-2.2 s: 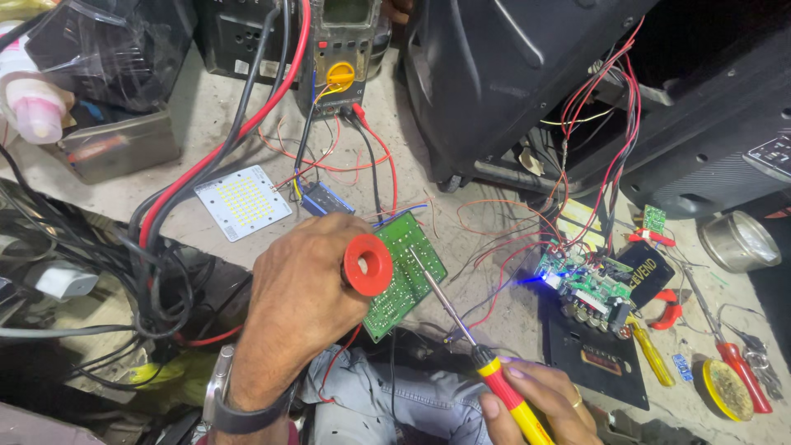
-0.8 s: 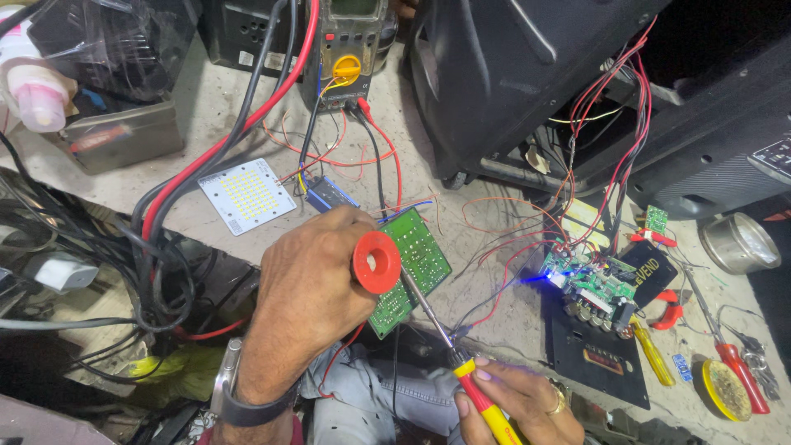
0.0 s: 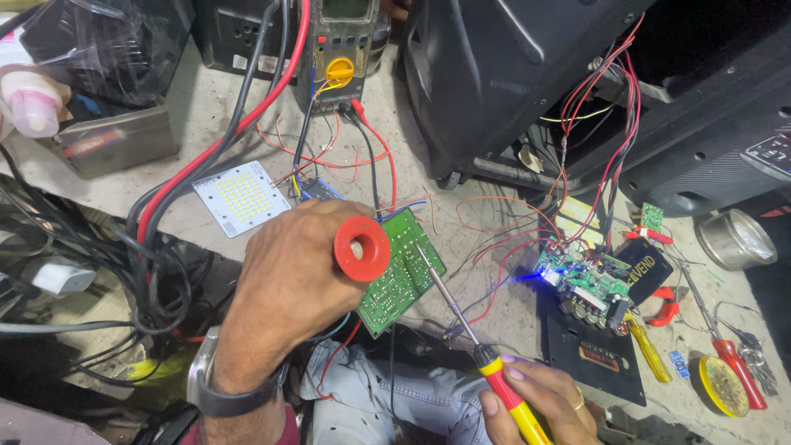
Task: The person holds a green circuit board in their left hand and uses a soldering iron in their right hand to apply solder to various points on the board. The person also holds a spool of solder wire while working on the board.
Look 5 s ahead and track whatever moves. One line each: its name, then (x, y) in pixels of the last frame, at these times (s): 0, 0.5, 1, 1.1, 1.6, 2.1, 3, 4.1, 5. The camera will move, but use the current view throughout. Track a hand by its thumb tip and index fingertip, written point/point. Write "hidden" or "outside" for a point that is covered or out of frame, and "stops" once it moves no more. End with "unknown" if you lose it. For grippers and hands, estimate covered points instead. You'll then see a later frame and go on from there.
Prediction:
green circuit board: (395, 272) (375, 295) hidden hidden hidden hidden hidden hidden hidden
red and yellow soldering iron: (488, 362) (501, 432) hidden hidden hidden hidden hidden hidden hidden
left hand: (370, 252)/(371, 231) (340, 264)/(350, 244) unknown
right hand: (493, 385)/(520, 369) outside unknown

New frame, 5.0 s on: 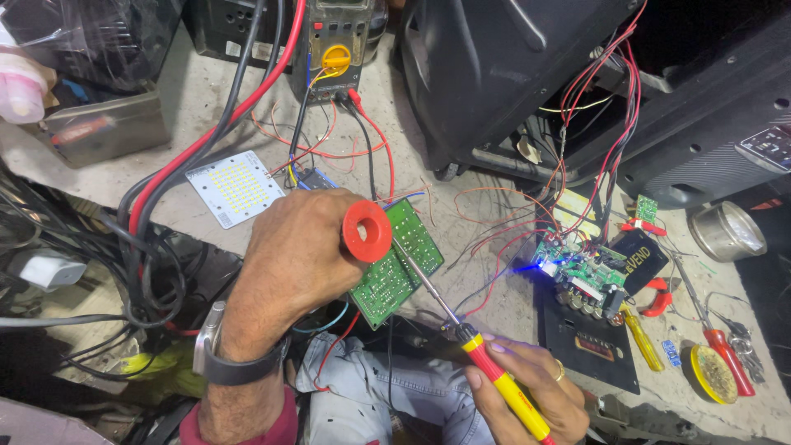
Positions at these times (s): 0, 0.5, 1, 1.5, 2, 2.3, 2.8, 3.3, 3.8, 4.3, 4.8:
green circuit board: (392, 263) (405, 268) (362, 290) (319, 316) (330, 305) (340, 315) (260, 332) (186, 326) (182, 333) (207, 352) (195, 366)
red and yellow soldering iron: (470, 339) (472, 337) (446, 356) (418, 380) (426, 368) (434, 371) (438, 381) (365, 356) (347, 361) (350, 372) (339, 384)
red spool of solder wire: (366, 231) (381, 240) (338, 259) (283, 281) (294, 268) (300, 277) (185, 262) (102, 250) (102, 264) (140, 293) (134, 309)
left hand: (377, 241)/(371, 232) (388, 246)/(384, 237) (341, 270)/(342, 258) (288, 296)/(288, 286) (296, 284)/(296, 277) (306, 295)/(305, 284) (217, 275)/(205, 272) (136, 268)/(132, 262) (133, 286)/(130, 286) (167, 313)/(162, 308) (158, 328)/(156, 322)
right hand: (472, 371)/(493, 346) (474, 369)/(493, 343) (453, 392)/(471, 363) (424, 417)/(441, 387) (430, 408)/(447, 378) (440, 413)/(457, 384) (478, 420)/(471, 382) (401, 388)/(392, 360) (379, 388)/(373, 362) (378, 398)/(373, 375) (361, 407)/(362, 382)

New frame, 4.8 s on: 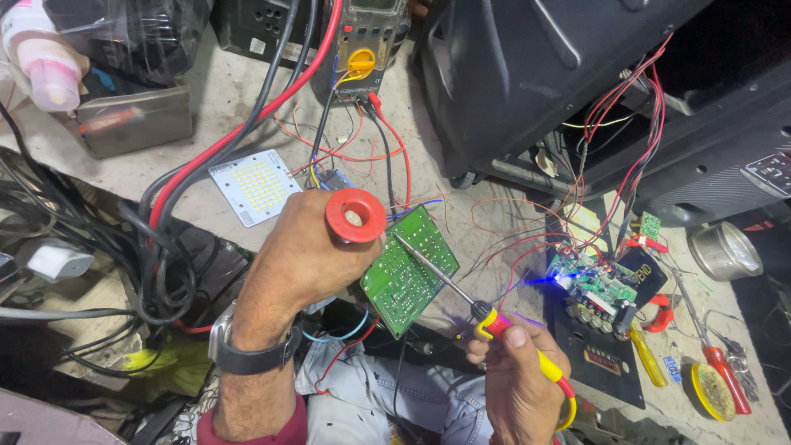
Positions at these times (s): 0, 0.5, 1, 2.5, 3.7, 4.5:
green circuit board: (408, 271) (394, 279) (371, 288) (341, 323) (290, 352) (254, 400)
red and yellow soldering iron: (487, 315) (475, 324) (460, 334) (444, 358) (395, 369) (363, 426)
red spool of solder wire: (355, 216) (345, 228) (334, 238) (256, 251) (210, 291) (161, 341)
left hand: (379, 233)/(369, 231) (365, 240)/(354, 237) (348, 249)/(346, 242) (293, 274)/(285, 282) (244, 312)/(229, 316) (205, 365)/(202, 359)
right hand: (522, 331)/(504, 316) (503, 340)/(493, 323) (488, 354)/(476, 334) (474, 379)/(466, 355) (422, 391)/(417, 371) outside/(390, 424)

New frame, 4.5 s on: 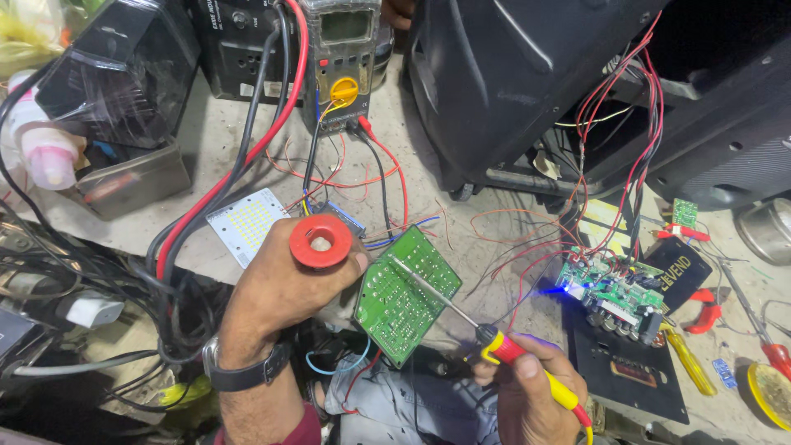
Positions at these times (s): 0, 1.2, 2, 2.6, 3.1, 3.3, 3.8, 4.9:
green circuit board: (407, 294) (478, 271) (484, 282) (497, 273) (500, 271) (500, 272) (497, 278) (501, 278)
red and yellow soldering iron: (493, 340) (548, 327) (552, 340) (560, 337) (564, 334) (563, 334) (558, 338) (604, 344)
red spool of solder wire: (320, 242) (411, 221) (415, 232) (436, 231) (442, 229) (432, 229) (421, 235) (419, 230)
left hand: (361, 262)/(353, 261) (439, 240)/(435, 229) (441, 250)/(437, 241) (462, 246)/(453, 231) (466, 242)/(456, 230) (461, 245)/(456, 232) stops
right hand: (533, 361)/(519, 338) (586, 347)/(571, 327) (589, 364)/(575, 341) (597, 361)/(585, 340) (601, 357)/(585, 339) (600, 355)/(583, 338) (595, 361)/(579, 341) (653, 378)/(623, 352)

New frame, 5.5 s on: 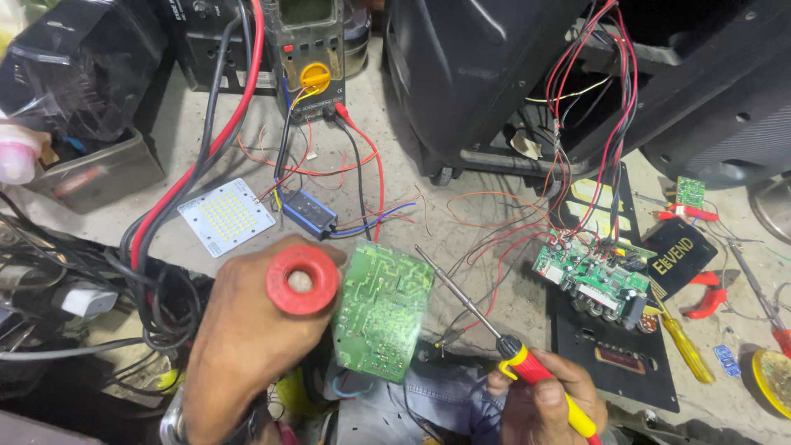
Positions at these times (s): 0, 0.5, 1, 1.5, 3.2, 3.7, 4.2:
green circuit board: (382, 310) (380, 345) (377, 338) (376, 343) (367, 291) stops
red and yellow soldering iron: (515, 354) (491, 357) (459, 360) (443, 335) (608, 395) (609, 406) (577, 374)
red spool of solder wire: (302, 281) (352, 275) (331, 279) (274, 341) hidden hidden hidden
left hand: (334, 284)/(332, 263) (357, 289)/(355, 269) (344, 284)/(329, 274) (332, 315)/(322, 307) outside outside outside
right hand: (553, 388)/(544, 359) (497, 434)/(518, 387) outside/(478, 379) (417, 411)/(446, 347) outside/(637, 407) outside/(640, 421) (644, 404)/(605, 386)

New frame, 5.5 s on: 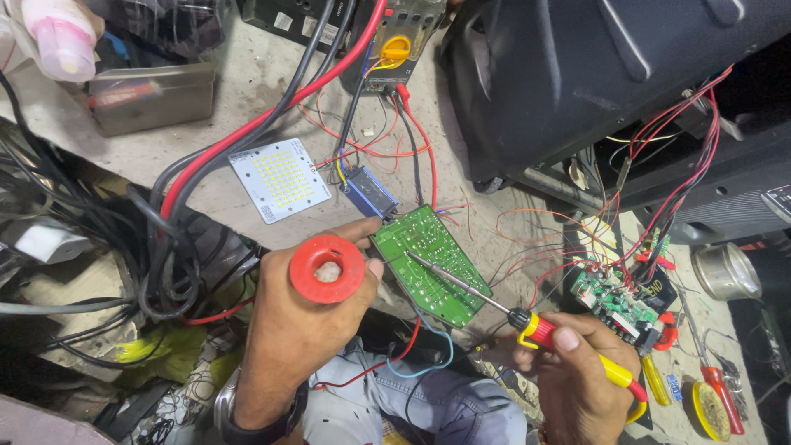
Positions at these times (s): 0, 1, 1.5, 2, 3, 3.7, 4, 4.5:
green circuit board: (431, 266) (442, 256) (447, 250) stops
red and yellow soldering iron: (528, 323) (543, 310) (544, 303) (543, 301) (532, 303) (530, 295) (530, 294) (535, 290)
red spool of solder wire: (326, 269) (366, 257) (363, 250) (351, 243) (344, 241) (351, 241) (357, 242) (372, 241)
left hand: (376, 270)/(368, 231) (400, 254)/(390, 218) (402, 250)/(395, 217) (398, 246)/(393, 215) (394, 244)/(394, 211) (394, 246)/(392, 211) (395, 243)/(391, 212) (401, 242)/(398, 212)
right hand: (570, 336)/(552, 320) (587, 321)/(565, 306) (588, 313)/(565, 297) (586, 310)/(564, 294) (574, 313)/(555, 298) (573, 304)/(553, 290) (571, 304)/(550, 291) (572, 297)/(553, 285)

